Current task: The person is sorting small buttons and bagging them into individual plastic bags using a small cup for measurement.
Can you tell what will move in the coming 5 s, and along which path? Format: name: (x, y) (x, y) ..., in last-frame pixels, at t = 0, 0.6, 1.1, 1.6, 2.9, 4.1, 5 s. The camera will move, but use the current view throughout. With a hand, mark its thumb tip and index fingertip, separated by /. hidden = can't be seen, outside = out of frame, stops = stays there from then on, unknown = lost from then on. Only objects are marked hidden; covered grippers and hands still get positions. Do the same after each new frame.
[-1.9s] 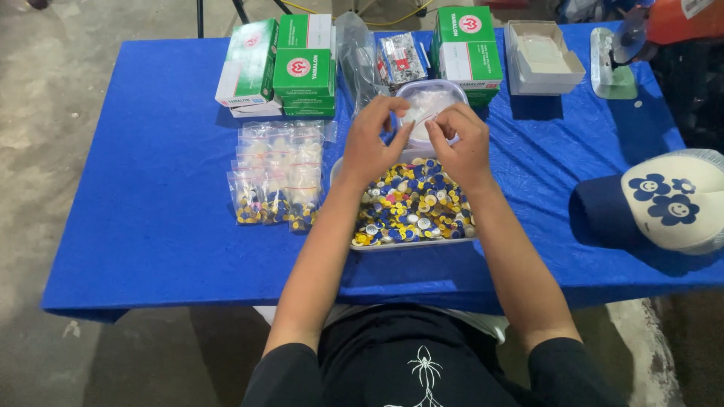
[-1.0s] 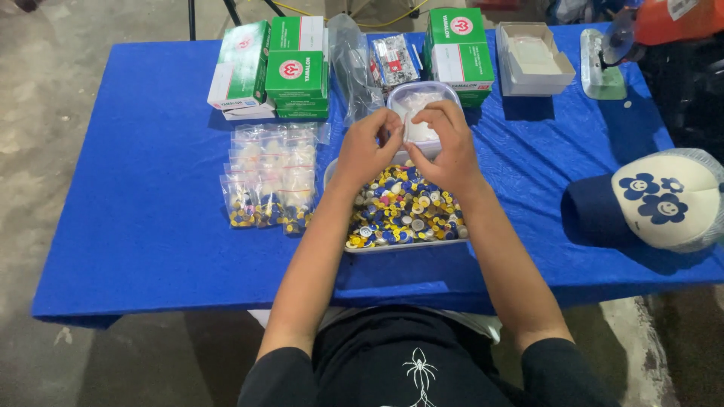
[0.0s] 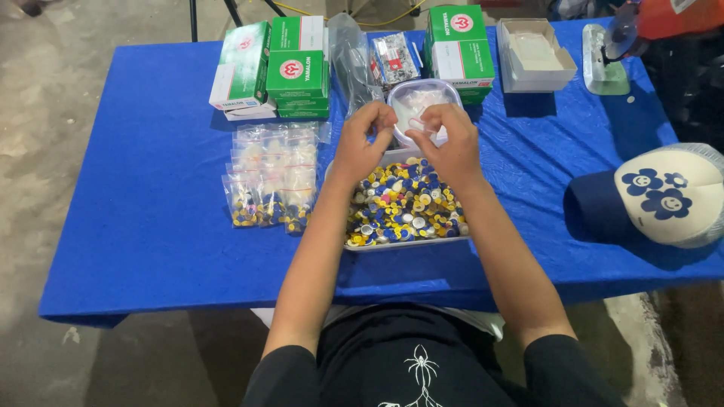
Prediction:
small clear zip bag: (409, 124) (430, 116) (411, 112) (410, 110) (408, 130) (389, 118) (358, 180)
left hand: (392, 129)/(395, 122) (416, 136)/(414, 131) (390, 109)/(388, 128) (377, 102)/(358, 81) (412, 131)/(407, 133) (411, 125)/(394, 99) (377, 179)/(368, 159)
right hand: (408, 128)/(423, 123) (433, 110)/(449, 101) (419, 117)/(441, 130) (419, 115)/(429, 128) (408, 125)/(411, 135) (411, 209)/(408, 210) (380, 216)/(377, 203)

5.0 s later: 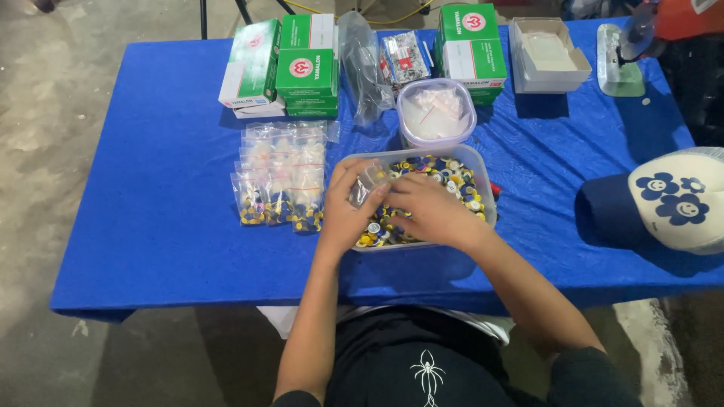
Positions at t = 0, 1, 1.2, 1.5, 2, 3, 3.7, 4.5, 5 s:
small clear zip bag: (368, 183) (368, 186) (370, 187) (362, 182) (363, 183) (366, 185) (368, 186) (383, 198) (382, 195)
left hand: (387, 183)/(377, 162) (388, 186)/(372, 168) (392, 190)/(377, 164) (385, 181)/(366, 162) (385, 182)/(366, 163) (389, 184)/(369, 165) (390, 184)/(371, 168) (390, 207)/(395, 187) (397, 197)/(398, 190)
right hand: (389, 219)/(386, 206) (396, 231)/(393, 217) (405, 212)/(402, 210) (392, 216)/(390, 216) (410, 203)/(404, 202) (400, 194)/(390, 166) (417, 194)/(404, 163) (407, 187)/(393, 176) (403, 184)/(395, 182)

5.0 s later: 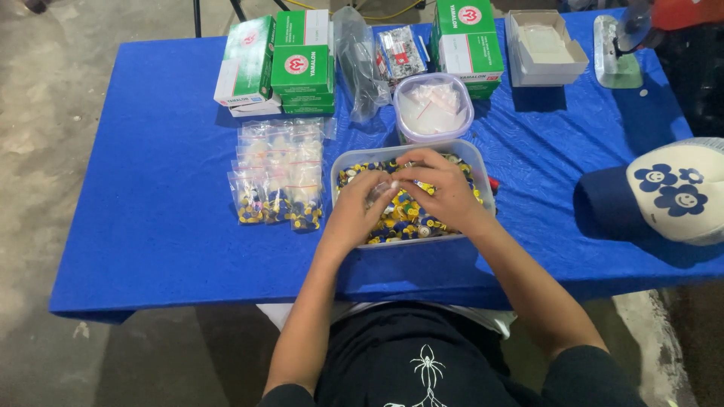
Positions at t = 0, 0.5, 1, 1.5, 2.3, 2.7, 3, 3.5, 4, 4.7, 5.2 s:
small clear zip bag: (381, 190) (386, 193) (387, 193) (380, 195) (389, 195) (393, 164) (390, 171) (389, 176) (389, 176) (391, 166) (390, 172)
left hand: (396, 192)/(397, 185) (392, 195)/(391, 194) (391, 198)/(389, 193) (395, 194)/(395, 181) (392, 186)/(390, 149) (359, 210)/(382, 206) (390, 191)/(383, 153) (408, 240)/(451, 193) (397, 231)/(443, 189) (398, 170)/(396, 151) (409, 177)/(400, 153)
right hand: (402, 179)/(393, 178) (395, 187)/(389, 184) (395, 188)/(391, 187) (415, 176)/(400, 156) (390, 201)/(390, 202) (414, 172)/(416, 171) (410, 182)/(405, 157) (385, 230)/(398, 249) (383, 221)/(402, 247) (421, 189)/(413, 168) (422, 167)/(415, 152)

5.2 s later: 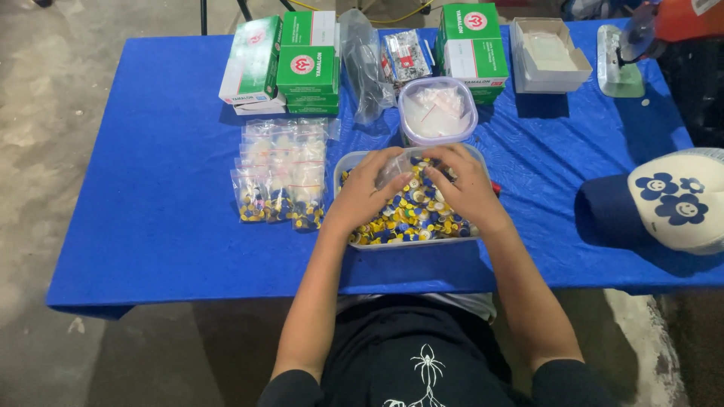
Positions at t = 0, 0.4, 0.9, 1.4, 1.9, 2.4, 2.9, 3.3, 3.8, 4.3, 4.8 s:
small clear zip bag: (395, 170) (382, 179) (382, 188) (382, 191) (384, 191) (378, 185) (349, 167) (360, 171) stops
small white button: hidden hidden (424, 169) (396, 182) hidden hidden hidden hidden hidden hidden hidden
pinch of white buttons: hidden hidden hidden hidden hidden hidden hidden hidden (424, 172) (430, 180) (429, 186)
left hand: (414, 174)/(404, 150) (401, 186)/(384, 158) (407, 201)/(388, 172) (409, 205)/(391, 173) (409, 209)/(392, 174) (396, 192)/(390, 171) (319, 141)/(354, 141) (350, 145)/(366, 140) (359, 152)/(364, 139) (355, 150)/(366, 140) (349, 148)/(380, 150)
right hand: (427, 165)/(420, 151) (412, 196)/(411, 179) (423, 168)/(417, 162) (398, 184)/(390, 177) (388, 182)/(382, 164) (425, 177)/(424, 165) (419, 181)/(418, 181) (426, 181)/(420, 181) (428, 175)/(427, 159) (429, 184)/(426, 161) (423, 189)/(416, 180)

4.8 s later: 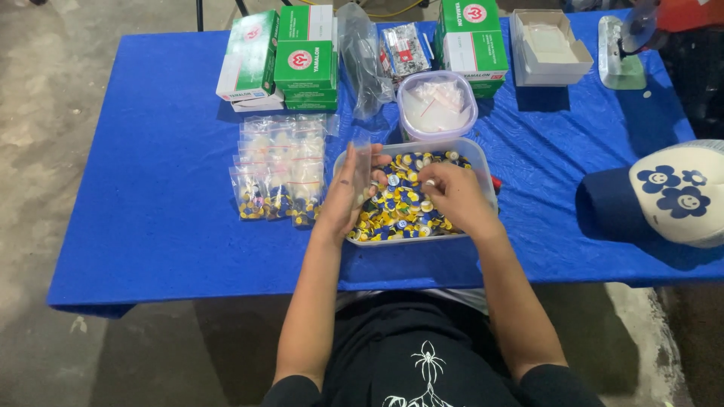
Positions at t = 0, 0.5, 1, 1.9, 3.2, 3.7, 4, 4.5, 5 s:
small clear zip bag: (362, 172) (371, 172) (397, 183) (384, 181) (395, 186) (402, 182) (381, 171) (378, 158) (366, 167)
pinch of white buttons: (430, 182) (441, 178) (449, 176) (423, 165) hidden hidden hidden hidden hidden
left hand: (349, 144)/(380, 146) (380, 159)/(386, 147) (419, 196)/(416, 166) (378, 158)/(404, 151) (413, 198)/(394, 160) (416, 203)/(398, 200) (395, 182)/(391, 178) (394, 171)/(384, 168) (390, 175)/(380, 172)
right hand: (424, 185)/(417, 176) (429, 176)/(424, 168) (412, 172)/(411, 157) (424, 165)/(424, 153) (402, 216)/(400, 192) (411, 211)/(418, 181) (425, 194)/(425, 171) (439, 210)/(440, 206) (435, 203)/(423, 197)

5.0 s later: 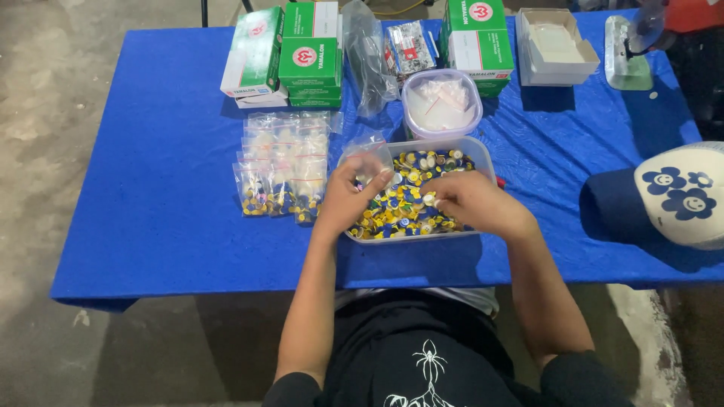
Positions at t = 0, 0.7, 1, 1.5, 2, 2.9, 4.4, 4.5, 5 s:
small clear zip bag: (369, 164) (369, 164) (370, 165) (387, 177) (389, 182) (392, 185) (392, 188) (409, 175) (398, 170)
pinch of white buttons: (430, 199) (445, 181) (436, 188) (443, 185) (446, 183) (419, 178) hidden hidden hidden
left hand: (392, 172)/(383, 170) (395, 174)/(385, 172) (394, 174)/(384, 174) (404, 190)/(392, 153) (412, 197)/(399, 162) (412, 204)/(399, 170) (403, 194)/(382, 176) (408, 201)/(393, 181) (404, 193)/(385, 195)
right hand: (438, 201)/(425, 195) (446, 186)/(438, 177) (441, 192)/(429, 181) (450, 194)/(435, 180) (449, 192)/(440, 180) (417, 183)/(407, 172) (400, 212)/(396, 205) (407, 202)/(402, 192) (411, 204)/(409, 177)

